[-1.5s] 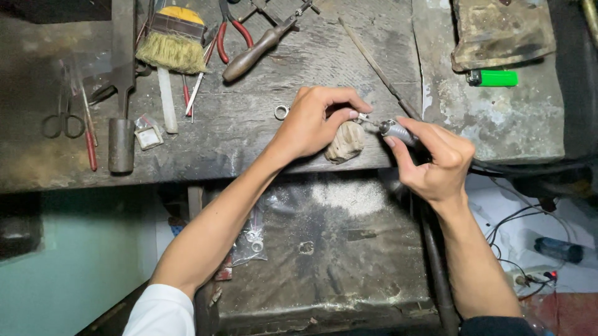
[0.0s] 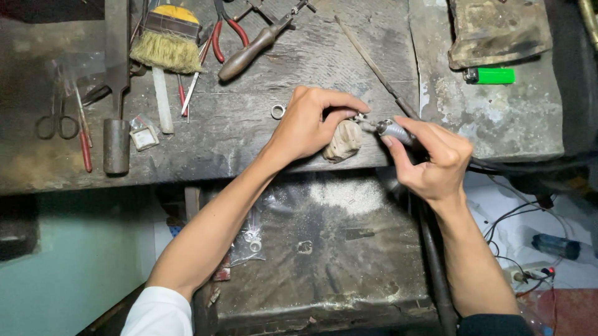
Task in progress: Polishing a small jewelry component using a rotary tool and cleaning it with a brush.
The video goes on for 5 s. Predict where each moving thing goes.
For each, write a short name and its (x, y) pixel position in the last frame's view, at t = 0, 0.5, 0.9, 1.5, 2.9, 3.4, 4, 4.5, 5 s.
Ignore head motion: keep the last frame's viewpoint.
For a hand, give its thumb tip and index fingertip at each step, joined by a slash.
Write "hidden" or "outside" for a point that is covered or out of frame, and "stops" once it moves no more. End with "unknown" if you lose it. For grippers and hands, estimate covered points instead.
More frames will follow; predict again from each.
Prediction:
small silver jewelry piece: (359, 118) (350, 111) (350, 109) (345, 103) (284, 154) (257, 178) (284, 176) (305, 175) (308, 181)
silver rotary tool handpiece: (396, 132) (406, 128) (405, 128) (411, 121) (408, 141) stops
wide brush with yellow top: (169, 39) (169, 39) (169, 39) (169, 39) (169, 39) (181, 38) (341, 191) (393, 164) (439, 173)
left hand: (353, 113)/(368, 112) (347, 114)/(359, 102) (343, 111)/(356, 99) (350, 110)/(347, 97) (287, 163)/(282, 144) (266, 184)/(258, 171) (317, 184)/(324, 186) (305, 175)/(310, 165) (305, 180)/(310, 171)
right hand: (387, 134)/(395, 121) (396, 132)/(404, 117) (394, 130)/(402, 114) (396, 124)/(408, 110) (177, 32)/outside (194, 46)/(180, 7) (365, 199)/(375, 182) (404, 179)/(435, 156) (445, 187)/(511, 174)

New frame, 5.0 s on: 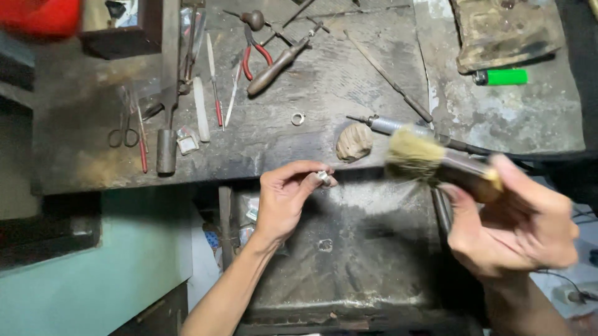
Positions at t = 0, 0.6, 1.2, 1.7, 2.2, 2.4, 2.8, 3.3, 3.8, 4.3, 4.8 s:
small silver jewelry piece: (323, 177) (323, 170) (336, 175) (326, 122) (357, 110) (362, 111) (365, 112) (368, 112) stops
silver rotary tool handpiece: (400, 128) (400, 128) (400, 128) (390, 125) (408, 116) (406, 117) (402, 113) (400, 110) stops
wide brush with yellow top: (441, 166) (401, 181) (376, 173) (422, 44) stops
left hand: (320, 176)/(325, 169) (330, 181)/(326, 160) (337, 181)/(326, 144) (327, 131)/(323, 108) (358, 118)/(362, 101) (362, 117)/(367, 101) (362, 117)/(368, 103) (366, 116)/(375, 106) stops
right hand: (446, 179)/(507, 164) (408, 191)/(434, 171) (392, 177)/(410, 158) (384, 136)/(394, 110) (406, 131)/(413, 112) (401, 131)/(406, 115) (399, 130)/(400, 118) stops

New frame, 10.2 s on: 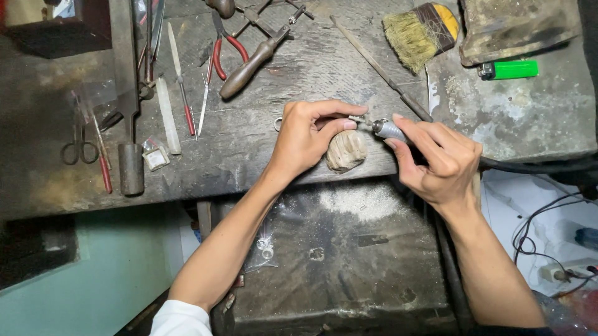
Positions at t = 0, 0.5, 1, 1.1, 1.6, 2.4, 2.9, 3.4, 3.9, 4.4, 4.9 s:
left hand: (356, 122)/(364, 107) (355, 123)/(364, 109) (355, 125)/(365, 110) (356, 124)/(364, 111) (355, 124)/(364, 110) (354, 123)/(362, 107) (350, 111)/(361, 102) (359, 124)/(361, 108) stops

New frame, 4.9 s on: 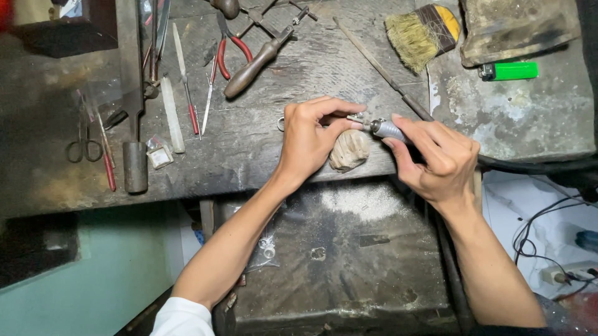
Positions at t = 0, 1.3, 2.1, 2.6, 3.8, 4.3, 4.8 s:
small silver jewelry piece: (362, 118) (360, 117) (359, 117) (360, 118) (323, 164) (326, 190) (324, 195)
silver rotary tool handpiece: (389, 130) (392, 129) (390, 130) (391, 129) (447, 144) stops
left hand: (362, 123)/(363, 110) (363, 124)/(362, 109) (363, 123)/(363, 110) (363, 123)/(364, 109) (318, 170)/(321, 155) (325, 195)/(329, 173) (323, 201)/(324, 187)
right hand: (388, 134)/(392, 120) (390, 132)/(395, 118) (389, 133)/(394, 119) (390, 132)/(396, 117) (432, 263)/(441, 198) unknown

